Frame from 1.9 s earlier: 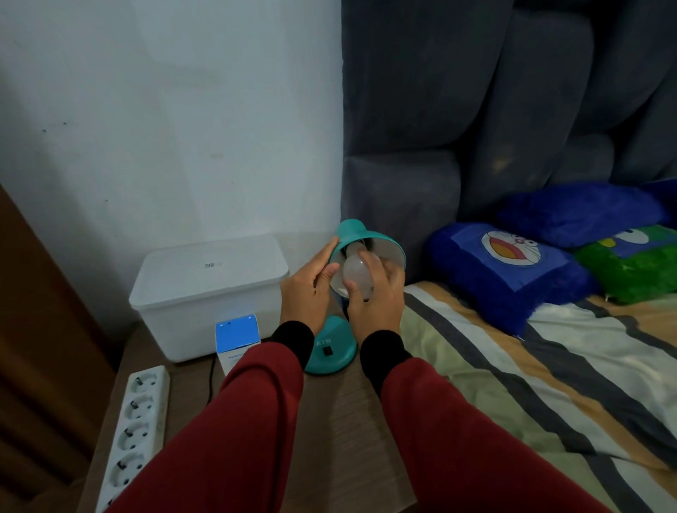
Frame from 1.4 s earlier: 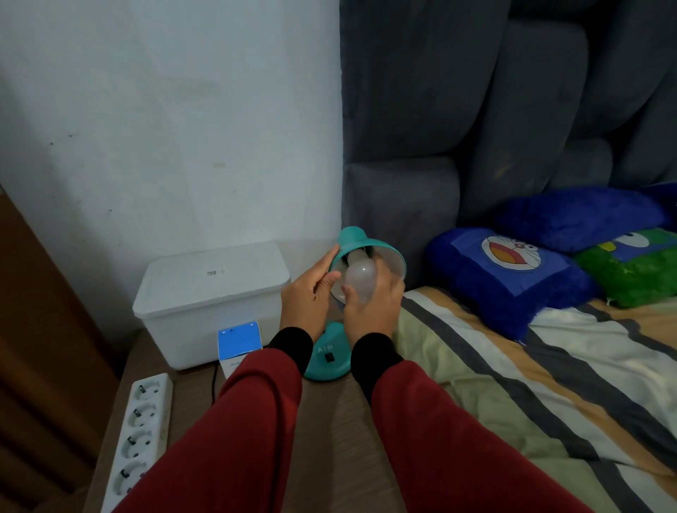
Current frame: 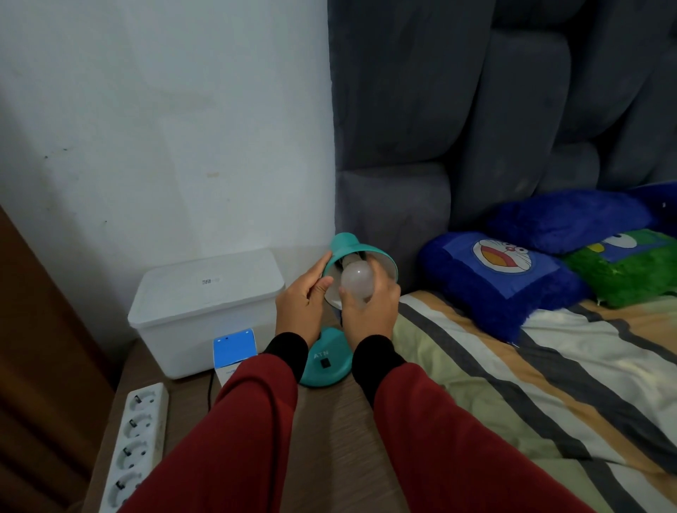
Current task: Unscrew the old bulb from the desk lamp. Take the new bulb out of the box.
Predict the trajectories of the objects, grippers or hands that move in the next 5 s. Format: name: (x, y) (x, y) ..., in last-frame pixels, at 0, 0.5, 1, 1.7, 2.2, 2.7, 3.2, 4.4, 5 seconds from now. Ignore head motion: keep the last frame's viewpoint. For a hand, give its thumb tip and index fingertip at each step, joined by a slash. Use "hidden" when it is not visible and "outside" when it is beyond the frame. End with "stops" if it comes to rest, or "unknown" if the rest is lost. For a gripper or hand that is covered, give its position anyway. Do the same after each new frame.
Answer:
white light bulb: (357, 278) (363, 277) (363, 275) (358, 275) (359, 278) (363, 275) (363, 278) (353, 312) (292, 379)
left hand: (328, 278)/(328, 253) (329, 276)/(329, 252) (328, 278)/(328, 253) (324, 276)/(326, 251) (327, 276)/(328, 252) (326, 276)/(328, 251) (326, 277)/(328, 252) (274, 315)/(263, 308) (219, 387)/(216, 372)
right hand: (343, 283)/(373, 257) (342, 275)/(379, 266) (348, 275)/(374, 259) (337, 282)/(375, 263) (344, 284)/(365, 253) (341, 274)/(368, 252) (343, 291)/(367, 257) (338, 333)/(352, 294) (278, 402)/(284, 364)

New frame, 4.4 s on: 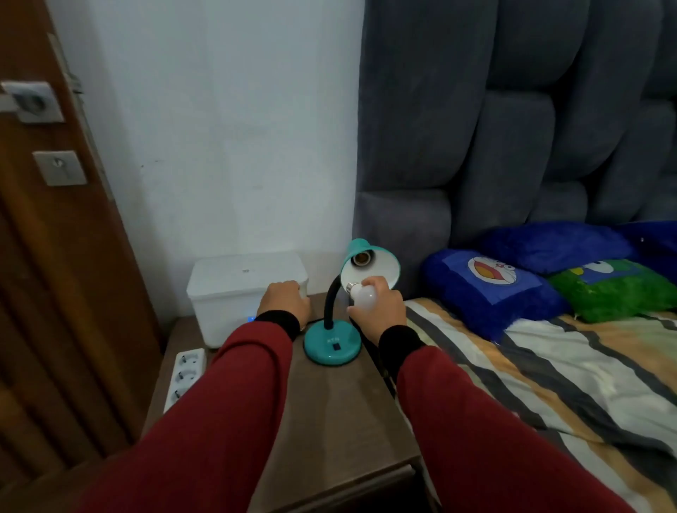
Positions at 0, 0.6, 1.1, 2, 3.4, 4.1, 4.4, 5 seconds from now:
white light bulb: (363, 295) (307, 348) (306, 361) (289, 373) stops
blue and white bulb box: (252, 318) (252, 318) (267, 335) (266, 335) (262, 340) stops
left hand: (303, 292)/(294, 289) (254, 349)/(250, 339) (276, 339)/(260, 325) (267, 334)/(259, 326) (271, 336)/(244, 288) stops
right hand: (350, 308)/(362, 282) (299, 363)/(305, 336) (295, 375)/(304, 351) (274, 337)/(283, 318) (265, 321)/(266, 311) (264, 322)/(258, 312) (259, 332)/(264, 318) (263, 317)/(248, 302)

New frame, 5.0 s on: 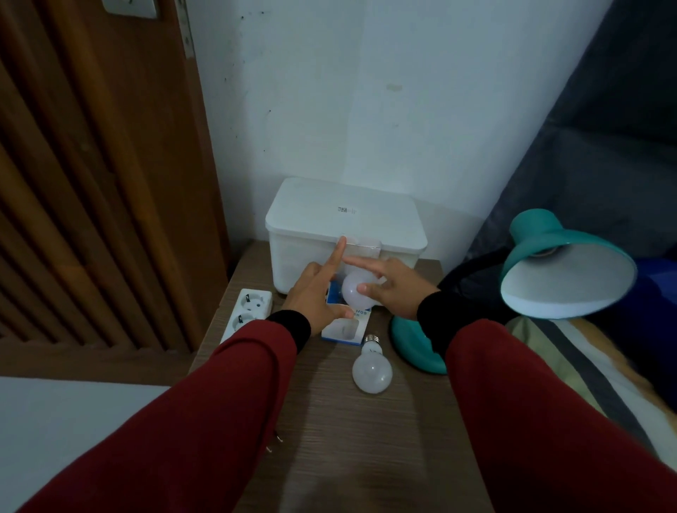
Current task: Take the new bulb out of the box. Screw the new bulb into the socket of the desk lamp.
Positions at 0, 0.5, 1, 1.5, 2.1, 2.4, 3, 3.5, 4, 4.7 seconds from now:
white light bulb: (361, 288) (402, 278) (423, 266) (417, 270) (418, 260) (456, 259) (606, 312) (570, 289) (575, 278) (577, 275)
blue and white bulb box: (347, 316) (349, 310) (351, 312) (351, 309) (350, 310) (361, 332) stops
left hand: (356, 312)/(338, 236) (357, 311)/(338, 235) (354, 274)/(357, 254) (351, 303)/(354, 290) (338, 302)/(345, 280) (346, 277)/(350, 255) (522, 255)/(594, 219) (517, 249)/(592, 219) (519, 252)/(589, 218) (523, 252)/(593, 219)
right hand: (356, 284)/(341, 256) (398, 261)/(418, 253) (429, 247)/(436, 250) (419, 250)/(424, 254) (399, 259)/(426, 247) (430, 262)/(465, 237) (559, 312)/(615, 291) (537, 287)/(587, 270) (541, 265)/(578, 266) (546, 265)/(591, 272)

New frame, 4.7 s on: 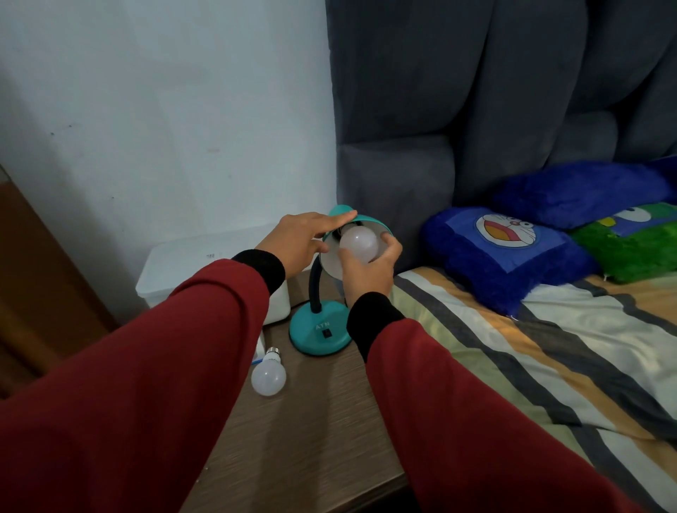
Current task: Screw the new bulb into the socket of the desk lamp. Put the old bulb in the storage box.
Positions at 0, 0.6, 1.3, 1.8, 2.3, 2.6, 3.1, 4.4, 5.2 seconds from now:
left hand: (324, 241)/(351, 205) (322, 243)/(350, 206) (323, 242)/(351, 206) (322, 242)/(351, 207) (319, 243)/(350, 207) (320, 242)/(350, 207) (320, 242)/(349, 208) (330, 254)/(332, 207) (186, 286)/(153, 273)
right hand: (339, 244)/(376, 237) (339, 242)/(375, 246) (335, 244)/(370, 243) (348, 237)/(362, 258) (344, 243)/(366, 248) (338, 244)/(370, 243) (343, 239)/(367, 246) (341, 251)/(369, 263) (295, 289)/(318, 259)

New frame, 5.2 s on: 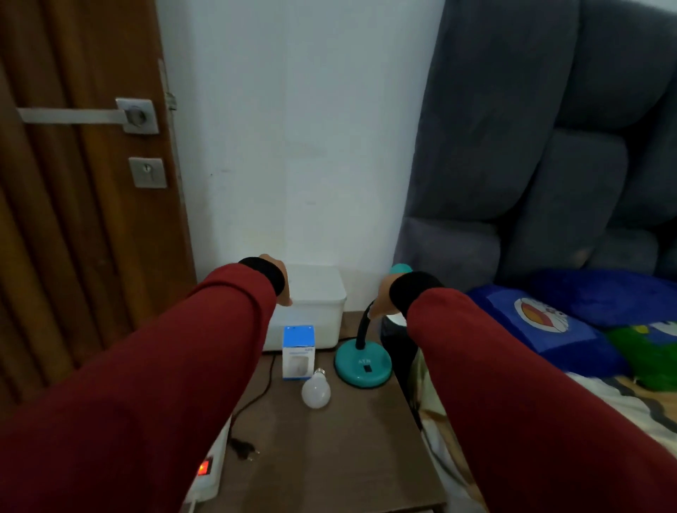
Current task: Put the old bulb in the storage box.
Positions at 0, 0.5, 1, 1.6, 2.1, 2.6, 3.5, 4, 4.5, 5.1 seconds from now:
white storage box lid: (307, 283) (307, 283) (307, 283) (289, 278) (286, 261) (293, 328) (326, 475) stops
left hand: (292, 299)/(268, 285) (244, 280)/(222, 267) (260, 271)/(247, 256) (270, 280)/(254, 266) (266, 262)/(246, 248) (266, 327)/(240, 302) (298, 485)/(263, 437) (271, 440)/(258, 434) (244, 370)/(238, 369) (242, 364)/(239, 362)
right hand: (367, 319)/(384, 301) (325, 288)/(344, 281) (315, 275)/(325, 261) (315, 279)/(331, 272) (315, 261)/(332, 252) (329, 324)/(351, 306) (367, 458)/(383, 431) (364, 437)/(377, 414) (324, 376)/(339, 353) (302, 376)/(323, 366)

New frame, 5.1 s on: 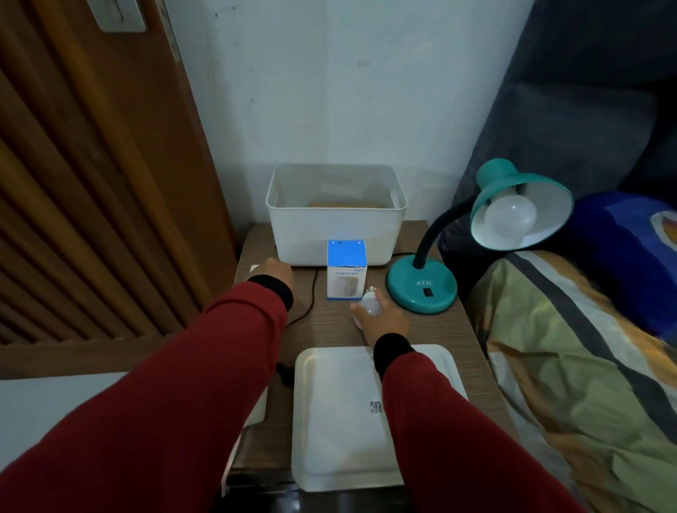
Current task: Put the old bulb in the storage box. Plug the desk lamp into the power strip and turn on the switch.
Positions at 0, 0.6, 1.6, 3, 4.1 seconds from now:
white light bulb: (369, 305) (396, 198) (348, 203) (354, 200) (354, 200)
left hand: (281, 285)/(277, 282) (298, 220)/(288, 216) (308, 202)/(300, 201) (300, 240)/(284, 230) (345, 409)/(310, 374)
right hand: (352, 301)/(375, 288) (377, 193)/(397, 184) (345, 208)/(343, 193) (389, 253)/(410, 237) (409, 406)/(431, 375)

